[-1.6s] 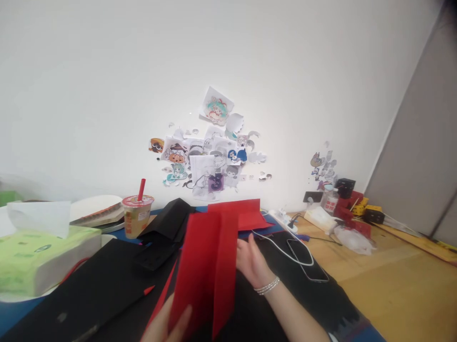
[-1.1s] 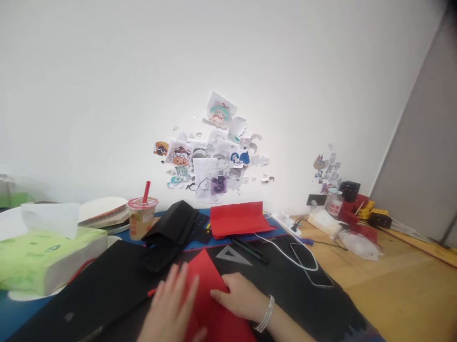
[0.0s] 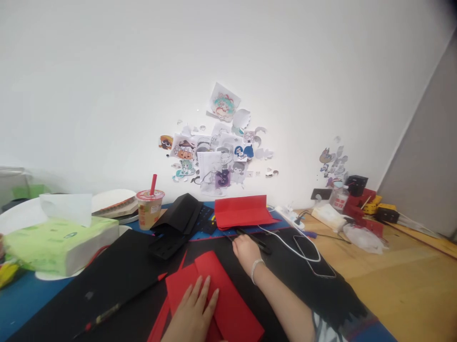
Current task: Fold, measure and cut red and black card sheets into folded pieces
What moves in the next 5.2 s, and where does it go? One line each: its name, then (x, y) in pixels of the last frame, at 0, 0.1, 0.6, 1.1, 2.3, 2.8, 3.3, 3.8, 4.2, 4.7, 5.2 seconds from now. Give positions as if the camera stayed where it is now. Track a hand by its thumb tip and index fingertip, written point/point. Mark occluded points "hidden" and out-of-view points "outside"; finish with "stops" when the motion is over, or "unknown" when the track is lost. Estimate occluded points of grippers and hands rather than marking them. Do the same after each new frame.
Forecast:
folded red card sheet: (213, 300) (213, 300) (213, 300) (213, 300) (208, 285) (210, 275) (202, 271) (207, 281) (207, 281) (209, 279) (214, 284)
grey triangular set square: (231, 238) (226, 244) (228, 244) (230, 244) (241, 233) (239, 215) (241, 240) (202, 271) (188, 267) (196, 256) (195, 257)
left hand: outside/(220, 292) outside/(219, 293) outside/(226, 292) (223, 333)/(223, 285) (184, 260)/(169, 239) unknown
right hand: (231, 246)/(232, 240) (231, 248)/(231, 245) (231, 247)/(234, 241) (231, 248)/(232, 242) (247, 231)/(241, 225) (236, 244)/(227, 241) (238, 255)/(227, 250) (219, 299)/(203, 296) (238, 263)/(238, 245) (229, 255)/(224, 242) (225, 261)/(231, 230)

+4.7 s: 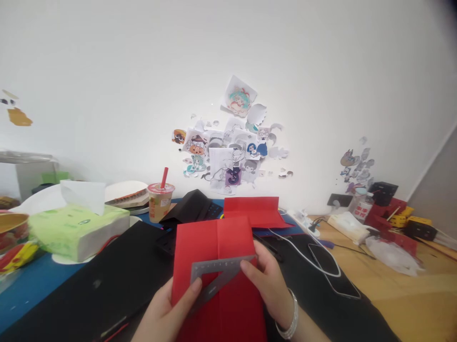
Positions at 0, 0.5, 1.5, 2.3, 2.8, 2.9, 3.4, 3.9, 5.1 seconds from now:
folded red card sheet: (218, 285) (222, 291) (217, 298) (210, 311) (208, 313) (208, 313) (207, 314) (206, 316) (223, 316)
grey triangular set square: (214, 276) (209, 277) (205, 268) (202, 266) (201, 269) (201, 269) (202, 269) (201, 270) (207, 280)
right hand: (241, 260)/(235, 244) (235, 266)/(243, 232) (238, 255)/(247, 244) (232, 253)/(228, 246) (230, 255)/(229, 256) (230, 256)/(229, 256) (232, 258)/(229, 260) (232, 259)/(228, 260) (234, 268)/(229, 265)

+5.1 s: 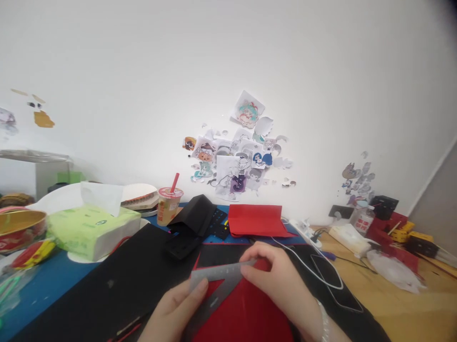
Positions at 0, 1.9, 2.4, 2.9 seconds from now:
folded red card sheet: (239, 315) (236, 331) stops
grey triangular set square: (216, 284) (214, 318) stops
black pen with red tip and clip: (131, 326) (131, 326) (131, 326) (160, 316)
right hand: (246, 272)/(242, 269) (268, 260)/(264, 253) (251, 262)/(244, 254) (193, 278)/(193, 281)

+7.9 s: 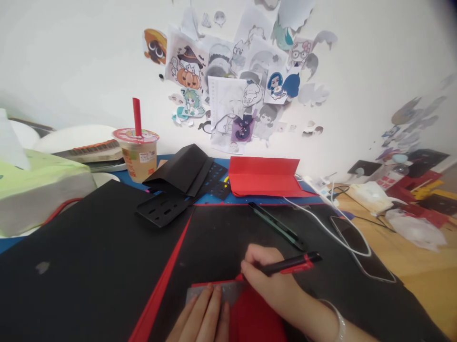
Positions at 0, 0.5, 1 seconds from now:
black pen with red tip and clip: (282, 266) (279, 293) (282, 295)
right hand: (243, 263)/(257, 278) (233, 273)/(229, 270) (252, 280)/(247, 274)

